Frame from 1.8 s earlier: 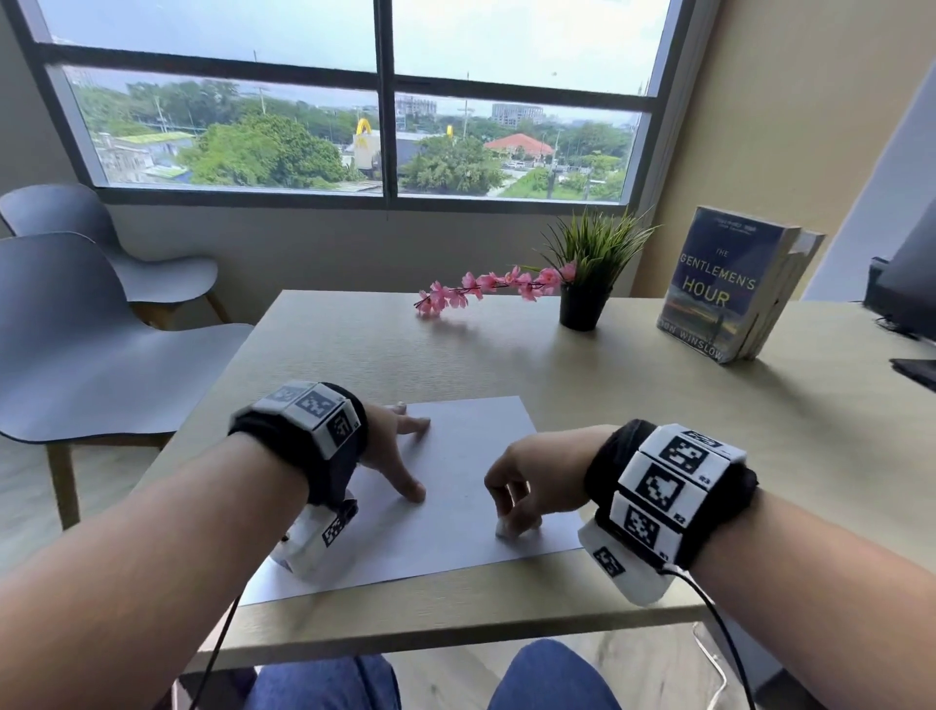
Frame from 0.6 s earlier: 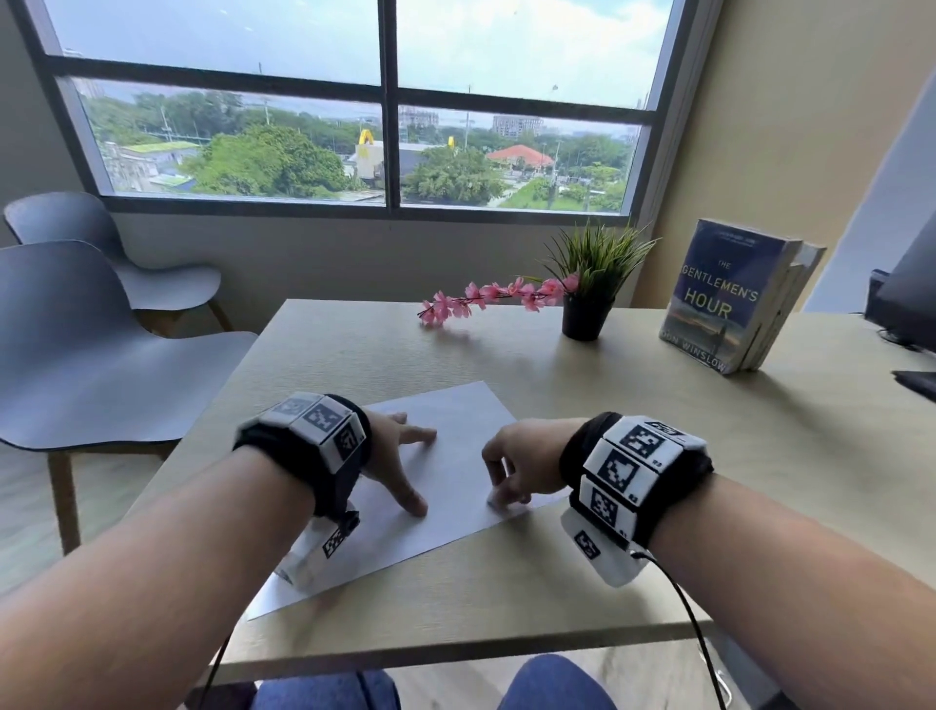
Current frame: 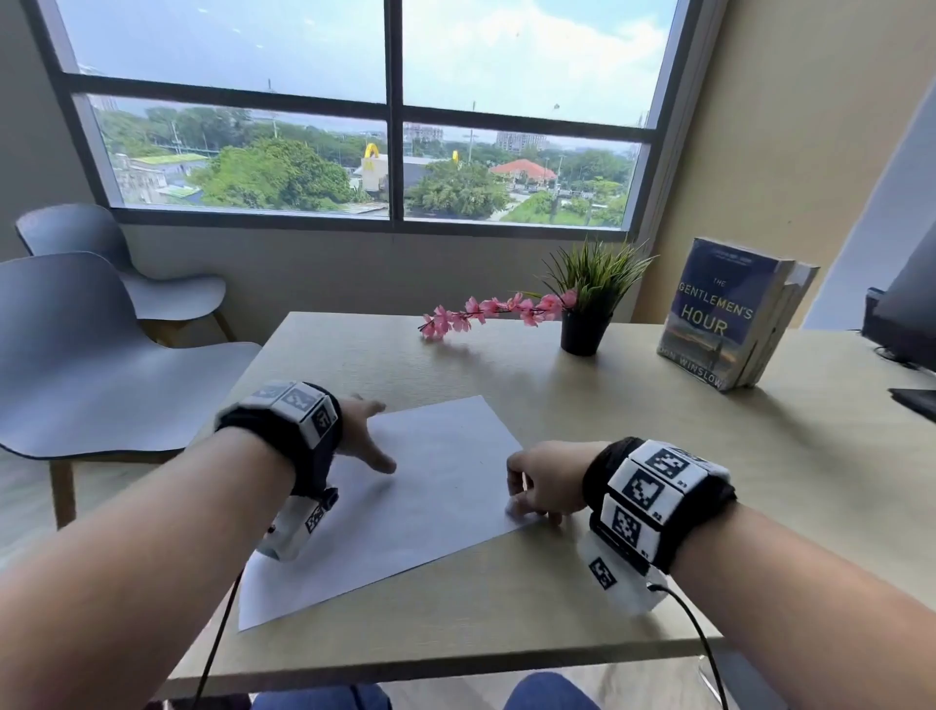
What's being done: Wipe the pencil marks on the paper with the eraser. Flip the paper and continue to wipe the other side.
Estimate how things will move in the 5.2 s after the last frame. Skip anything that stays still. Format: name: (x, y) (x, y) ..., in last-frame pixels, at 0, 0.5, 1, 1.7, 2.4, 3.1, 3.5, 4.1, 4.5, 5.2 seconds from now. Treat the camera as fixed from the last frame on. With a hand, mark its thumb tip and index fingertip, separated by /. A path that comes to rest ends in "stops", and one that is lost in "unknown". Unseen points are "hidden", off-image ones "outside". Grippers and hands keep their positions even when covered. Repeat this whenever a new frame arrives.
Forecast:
white sheet of paper: (398, 495) (397, 489) (393, 454) (361, 350) (371, 527) (358, 511) (353, 478) stops
small white eraser: (515, 508) (516, 506) (510, 478) (451, 343) (482, 441) (420, 455) (396, 466) (429, 461) (422, 452) (414, 448)
left hand: (392, 469)/(379, 405) (392, 473)/(378, 414) (330, 366)/(345, 371) (259, 347)/(243, 314) (336, 525)/(370, 467) (437, 451)/(429, 450) (406, 461)/(396, 455) (438, 453)/(422, 445) (433, 445)/(416, 435) (426, 441)/(407, 433)
right hand: (513, 502)/(516, 499) (512, 503)/(515, 496) (502, 479)/(512, 478) (443, 334)/(451, 338) (477, 443)/(487, 439) (433, 467)/(442, 438) (431, 524)/(437, 435) (429, 525)/(437, 427) stops

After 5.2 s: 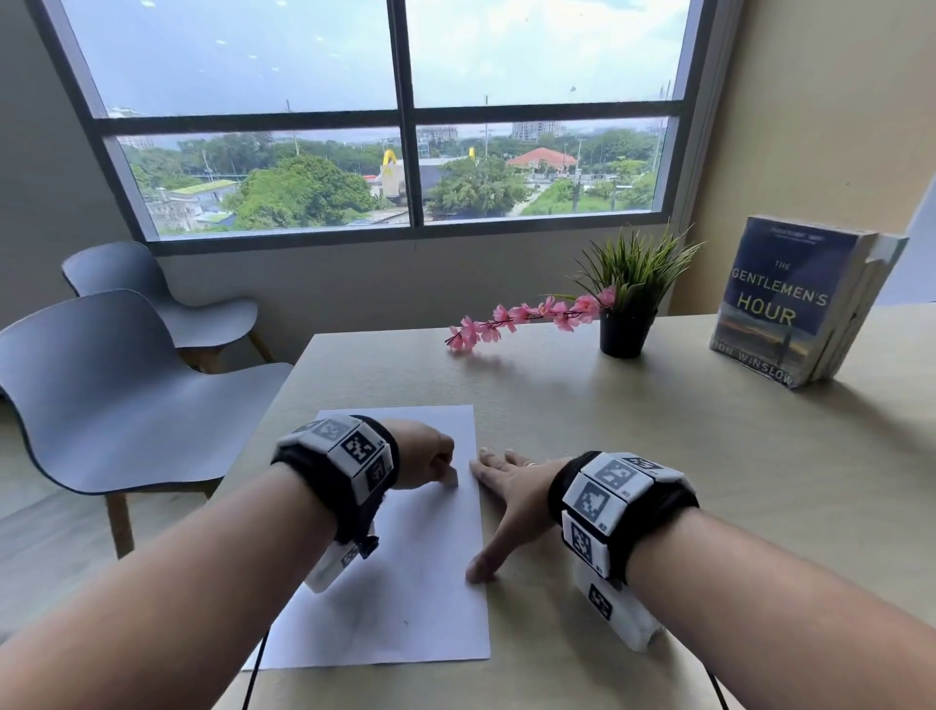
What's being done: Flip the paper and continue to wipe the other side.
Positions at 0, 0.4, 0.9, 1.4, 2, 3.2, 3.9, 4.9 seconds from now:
white sheet of paper: (389, 521) (385, 521) (385, 533) (381, 523) (405, 531) (398, 546) (397, 529) (398, 541)
small white eraser: (449, 482) (442, 488) (449, 517) (434, 500) (451, 493) (451, 533) (433, 509) (422, 511)
left hand: (461, 474)/(440, 464) (454, 479)/(437, 470) (458, 503)/(441, 495) (445, 487)/(424, 479) (458, 480)/(443, 473) (461, 518)/(445, 507) (442, 493)/(423, 485) (426, 491)/(409, 488)

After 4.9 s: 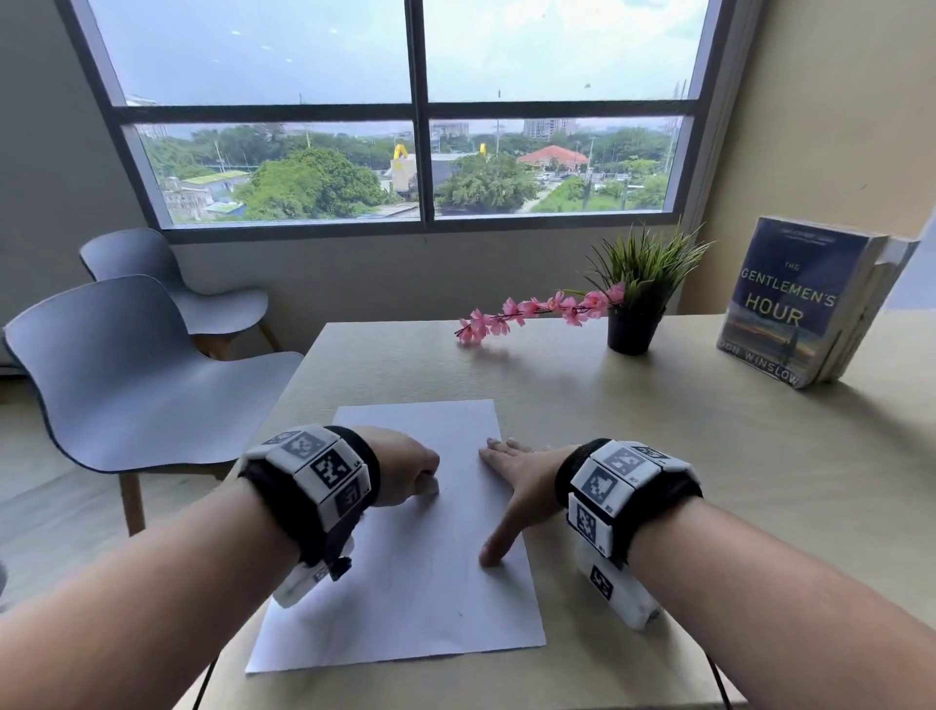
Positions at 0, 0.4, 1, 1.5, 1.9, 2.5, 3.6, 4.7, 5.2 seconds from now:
white sheet of paper: (408, 520) (435, 508) (435, 522) (434, 504) (435, 504) (434, 505) (436, 504) (490, 516) (487, 518)
small white eraser: (430, 493) (455, 486) (457, 512) (441, 483) (433, 477) (428, 484) (412, 484) (458, 485) (453, 488)
left hand: (435, 474)/(418, 472) (461, 471)/(445, 467) (467, 499)/(447, 493) (450, 471)/(429, 467) (439, 465)/(421, 461) (437, 473)/(417, 467) (422, 472)/(401, 466) (466, 473)/(447, 465) (463, 474)/(447, 467)

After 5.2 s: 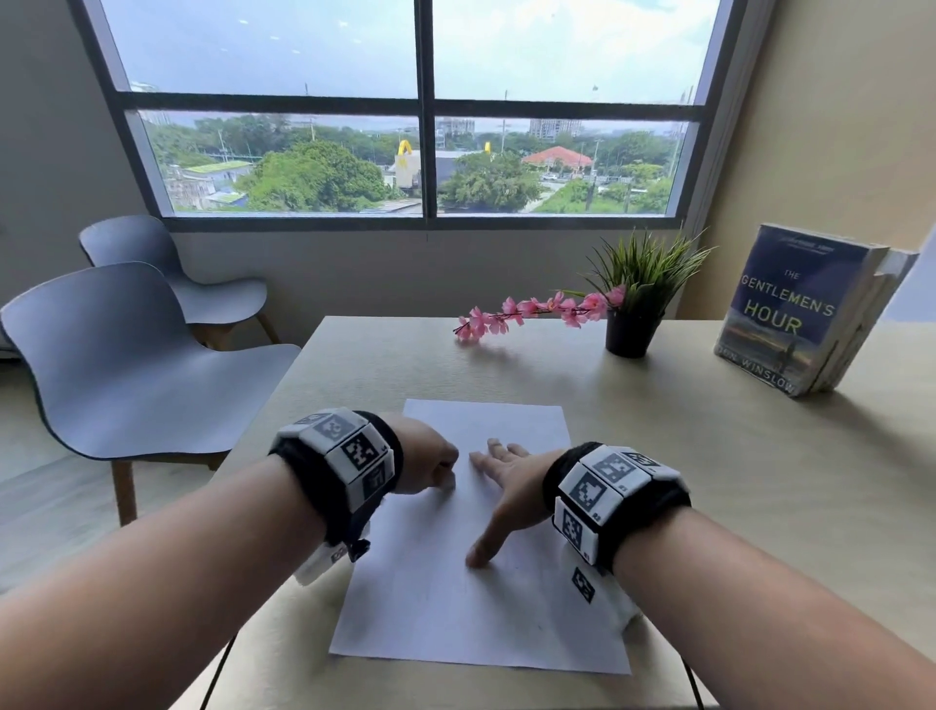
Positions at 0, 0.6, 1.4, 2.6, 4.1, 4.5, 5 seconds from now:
white sheet of paper: (480, 515) (478, 516) (479, 515) (479, 516) (446, 488) (432, 470) (438, 468)
small white eraser: (446, 485) (444, 506) (420, 483) (414, 507) (417, 507) (424, 479) (475, 513)
left hand: (456, 471)/(441, 463) (454, 493)/(431, 482) (431, 476)/(407, 468) (425, 492)/(404, 485) (428, 503)/(406, 497) (435, 477)/(414, 468) (484, 499)/(469, 491)
right hand: (469, 557)/(472, 446) (469, 558)/(473, 446) (469, 558)/(472, 447) (470, 560)/(473, 448) (502, 536)/(499, 456) (485, 560)/(484, 458) (487, 568)/(491, 451)

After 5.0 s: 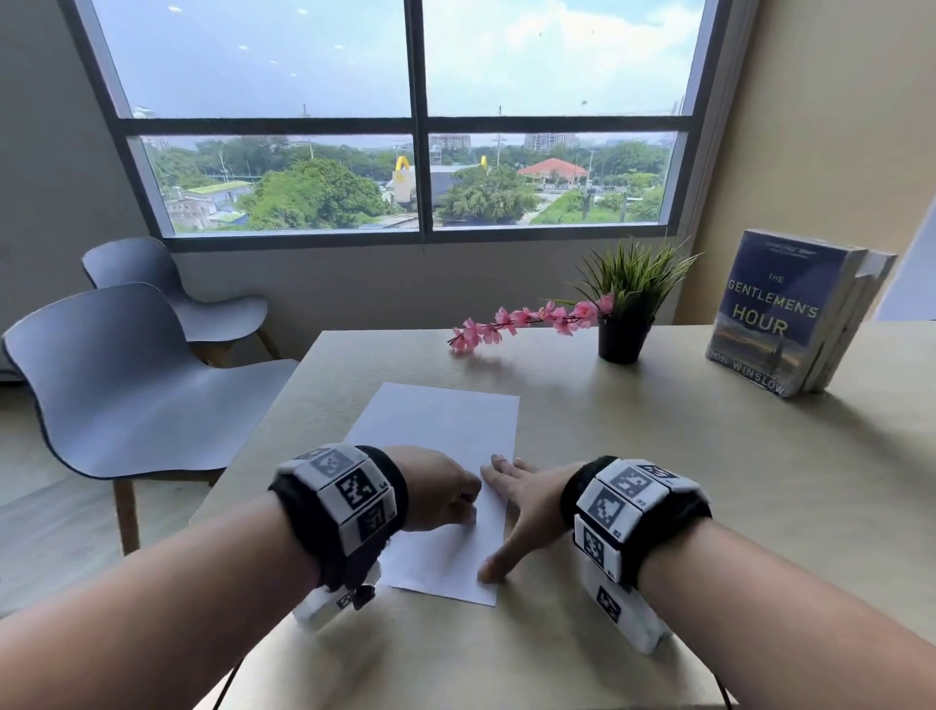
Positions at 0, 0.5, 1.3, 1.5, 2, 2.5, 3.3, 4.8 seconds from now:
small white eraser: (468, 521) (472, 545) (462, 528) (454, 511) (448, 513) (441, 525) (434, 524) (447, 522)
left hand: (477, 506)/(463, 499) (478, 527)/(463, 521) (470, 515)/(452, 508) (463, 498)/(446, 492) (459, 502)/(441, 495) (452, 510)/(432, 506) (441, 508)/(424, 503) (455, 506)/(437, 499)

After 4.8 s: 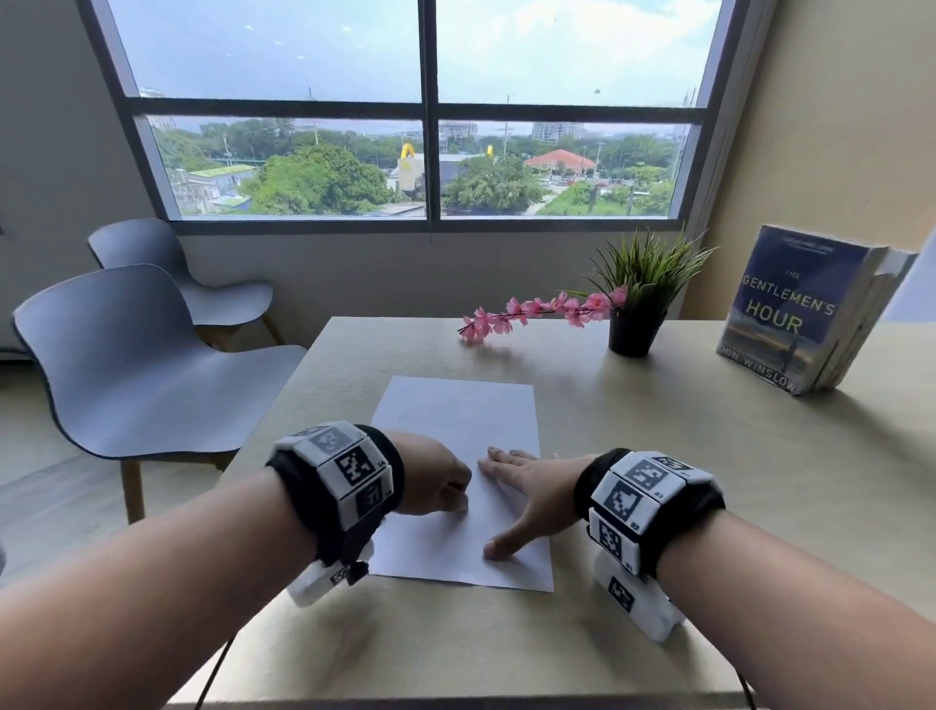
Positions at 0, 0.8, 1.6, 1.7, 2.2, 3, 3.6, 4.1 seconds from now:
white sheet of paper: (456, 468) (455, 468) (454, 471) (453, 470) (456, 469) (456, 471) (455, 470) (477, 470)
small white eraser: (459, 508) (459, 528) (447, 525) (437, 503) (439, 508) (429, 513) (426, 521) (443, 512)
left hand: (468, 493)/(449, 486) (466, 513)/(446, 508) (457, 511)/(437, 505) (448, 492)/(429, 485) (446, 491)/(429, 488) (438, 495)/(417, 491) (436, 504)/(418, 499) (454, 503)/(434, 494)

